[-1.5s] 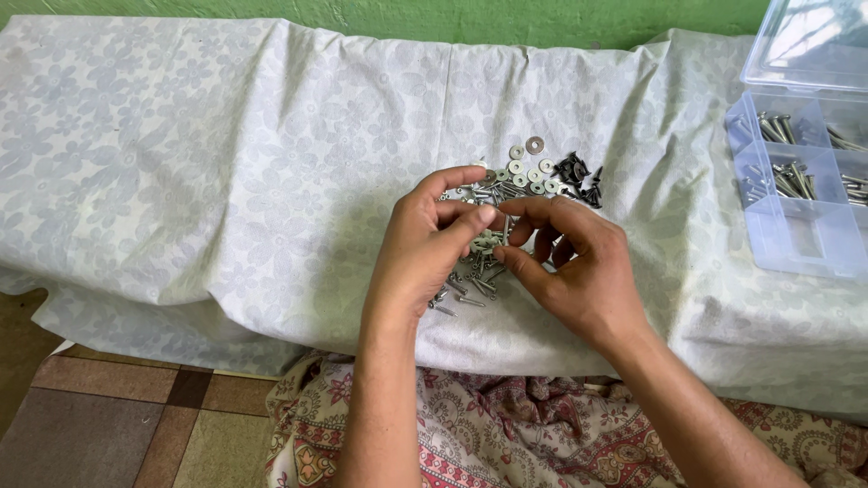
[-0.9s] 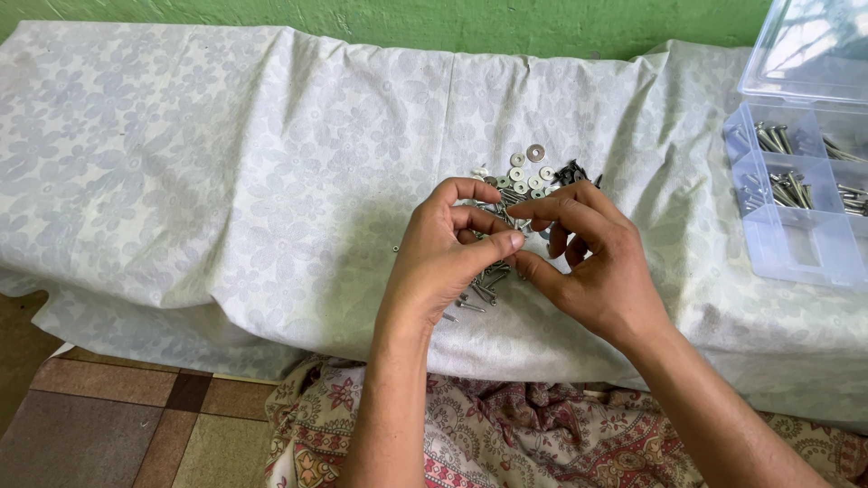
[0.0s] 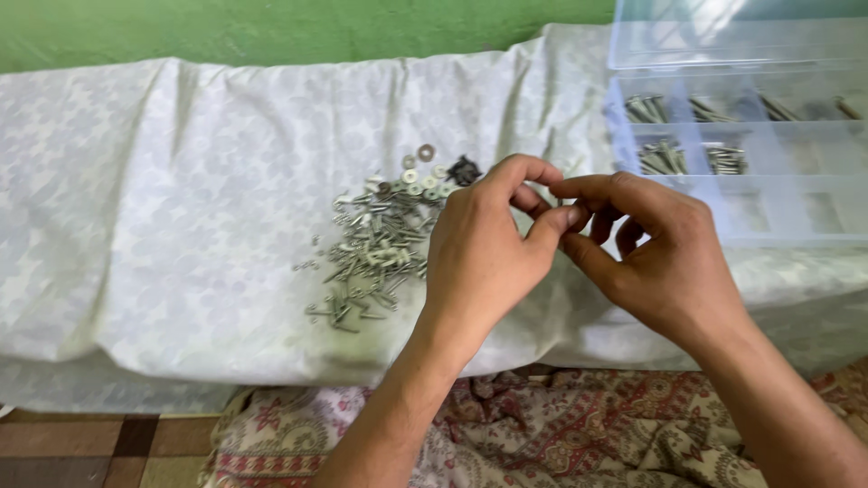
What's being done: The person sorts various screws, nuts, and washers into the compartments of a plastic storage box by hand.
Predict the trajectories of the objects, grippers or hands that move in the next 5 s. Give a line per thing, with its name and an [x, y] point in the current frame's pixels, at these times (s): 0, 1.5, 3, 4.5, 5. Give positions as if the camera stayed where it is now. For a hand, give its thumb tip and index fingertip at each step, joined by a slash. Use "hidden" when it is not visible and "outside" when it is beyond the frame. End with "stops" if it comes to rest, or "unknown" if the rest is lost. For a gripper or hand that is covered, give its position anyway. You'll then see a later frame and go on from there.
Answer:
small silver screw: hidden hidden [417, 232] [481, 240] [617, 211]
left hand: [572, 210]/[559, 182] [466, 219]/[456, 206] [415, 241]/[412, 230] [485, 253]/[474, 245] [624, 242]/[607, 212]
right hand: [571, 238]/[565, 195] [536, 247]/[526, 213] [421, 246]/[432, 226] [484, 257]/[472, 228] [622, 229]/[615, 182]

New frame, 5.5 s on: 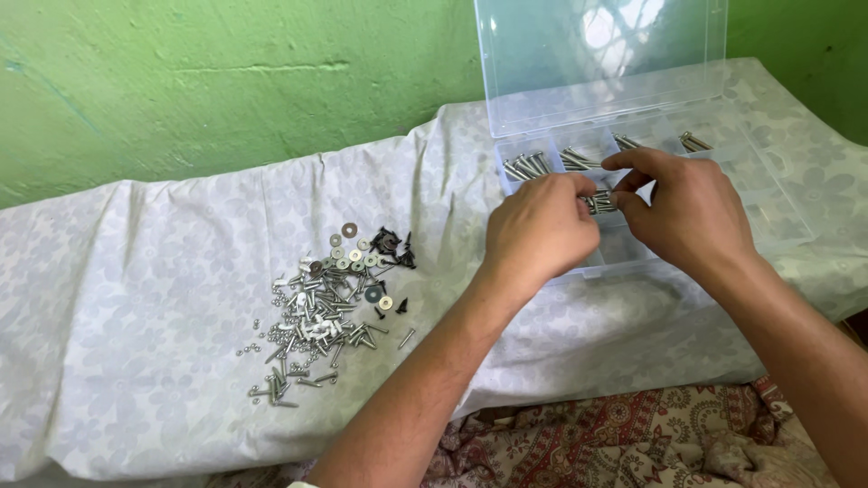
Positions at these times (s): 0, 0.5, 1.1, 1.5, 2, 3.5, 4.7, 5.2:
small silver screw: hidden hidden hidden hidden hidden [373, 283] [530, 239] [601, 189]
left hand: [579, 210]/[589, 188] [489, 263]/[496, 249] [516, 285]/[522, 272] [482, 291]/[485, 274] [331, 307]/[345, 294] [362, 285]/[371, 275] [519, 264]/[526, 236] [586, 213]/[581, 172]
right hand: [625, 197]/[610, 164] [577, 212]/[563, 199] [539, 271]/[534, 256] [512, 266]/[514, 250] [371, 364]/[364, 352] [374, 299]/[387, 278] [544, 259]/[534, 217] [609, 209]/[611, 176]

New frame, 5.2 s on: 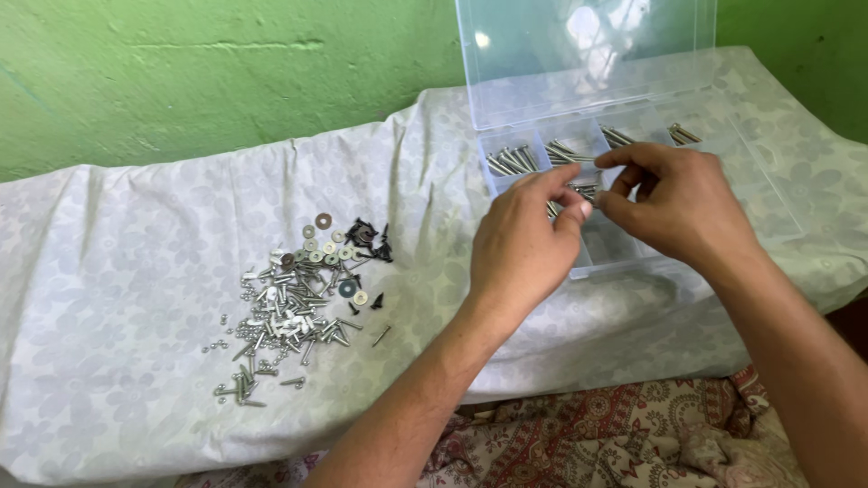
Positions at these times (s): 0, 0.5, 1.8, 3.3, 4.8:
small silver screw: hidden hidden [342, 301] [352, 284] [596, 178]
left hand: [584, 205]/[579, 162] [451, 258]/[452, 236] [327, 287]/[341, 290] [348, 270]/[351, 265] [584, 182]/[590, 174]
right hand: [606, 201]/[609, 167] [487, 266]/[480, 245] [359, 311]/[354, 296] [356, 292]/[366, 253] [612, 197]/[623, 154]

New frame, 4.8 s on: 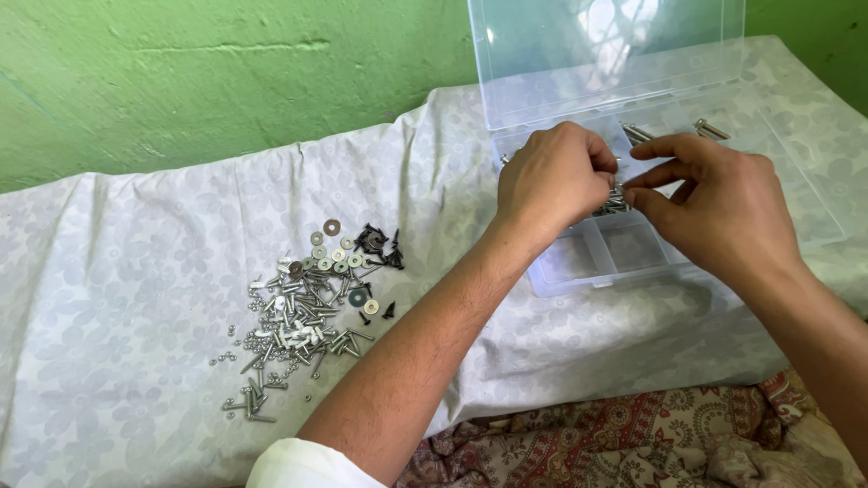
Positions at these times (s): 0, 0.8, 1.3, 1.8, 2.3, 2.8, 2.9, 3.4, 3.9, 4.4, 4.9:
small silver screw: hidden hidden hidden [376, 284] [394, 276] [436, 265] [457, 260] [604, 201] [594, 199] hidden hidden
left hand: [603, 183]/[609, 175] [355, 276]/[359, 258] [296, 279]/[302, 265] [373, 293]/[384, 290] [398, 280]/[402, 281] [447, 269]/[446, 272] [467, 262]/[461, 267] [595, 221]/[584, 189] [580, 188]/[581, 185] [402, 259]/[401, 249] [281, 310]/[288, 300]
right hand: [633, 198]/[643, 153] [388, 336]/[374, 318] [317, 378]/[318, 369] [388, 291]/[379, 277] [405, 294]/[385, 260] [442, 286]/[434, 253] [462, 276]/[455, 244] [602, 225]/[608, 184] [601, 213]/[603, 173] [489, 250]/[482, 225] [324, 372]/[310, 358]

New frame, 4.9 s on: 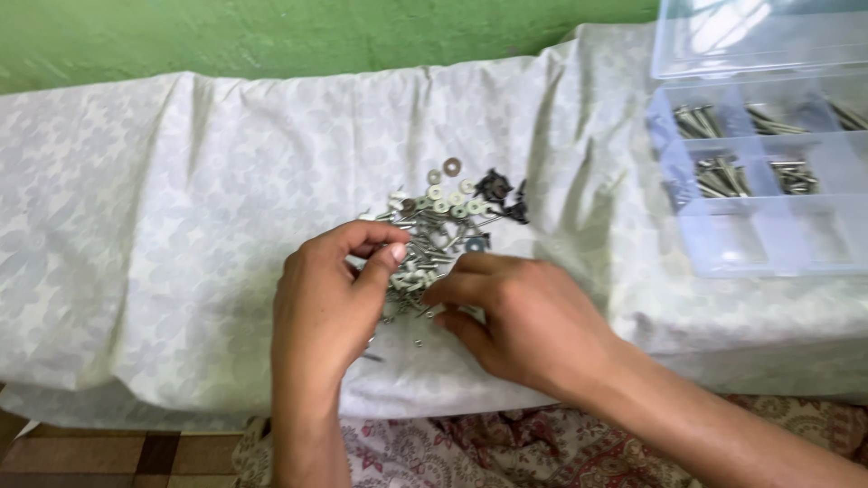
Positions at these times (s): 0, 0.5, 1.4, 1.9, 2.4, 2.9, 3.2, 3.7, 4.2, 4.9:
small silver screw: hidden hidden [476, 256] [532, 265] [592, 269] [691, 213] [825, 160] [804, 166] hidden hidden
left hand: [398, 252]/[403, 243] [386, 246]/[392, 236] [479, 252]/[476, 237] [534, 260]/[520, 203] [614, 275]/[576, 204] [691, 221]/[668, 160] [822, 150]/[781, 106] [822, 132]/[808, 120] [689, 180]/[693, 156] [431, 243]/[427, 213]
right hand: [446, 325]/[430, 308] [403, 334]/[398, 331] [477, 269]/[491, 268] [530, 288]/[538, 240] [593, 298]/[609, 254] [697, 242]/[719, 195] [811, 188]/[848, 144] [820, 182]/[835, 137] [771, 188]/[781, 170] [488, 322]/[491, 304]

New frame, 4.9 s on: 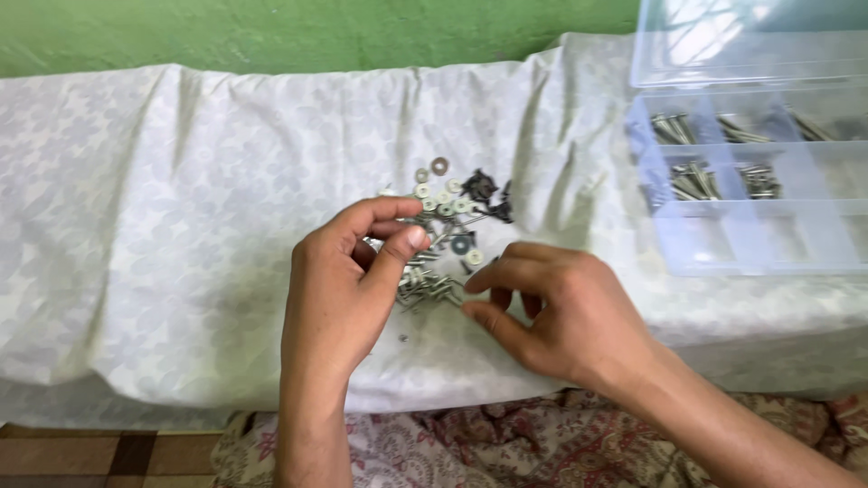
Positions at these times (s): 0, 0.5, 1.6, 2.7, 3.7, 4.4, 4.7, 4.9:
small silver screw: hidden hidden [472, 250] [494, 232] [765, 178] hidden hidden hidden
left hand: [421, 235]/[418, 207] [413, 228]/[410, 203] [436, 229]/[431, 209] [501, 239]/[495, 239] [764, 190]/[733, 197] [661, 201]/[658, 206] [535, 264]/[512, 266] [457, 287]/[450, 272]
right hand: [473, 314]/[477, 296] [405, 355]/[419, 357] [471, 263]/[473, 264] [494, 269]/[497, 224] [758, 203]/[775, 157] [698, 213]/[712, 192] [574, 276]/[586, 262] [496, 311]/[494, 295]

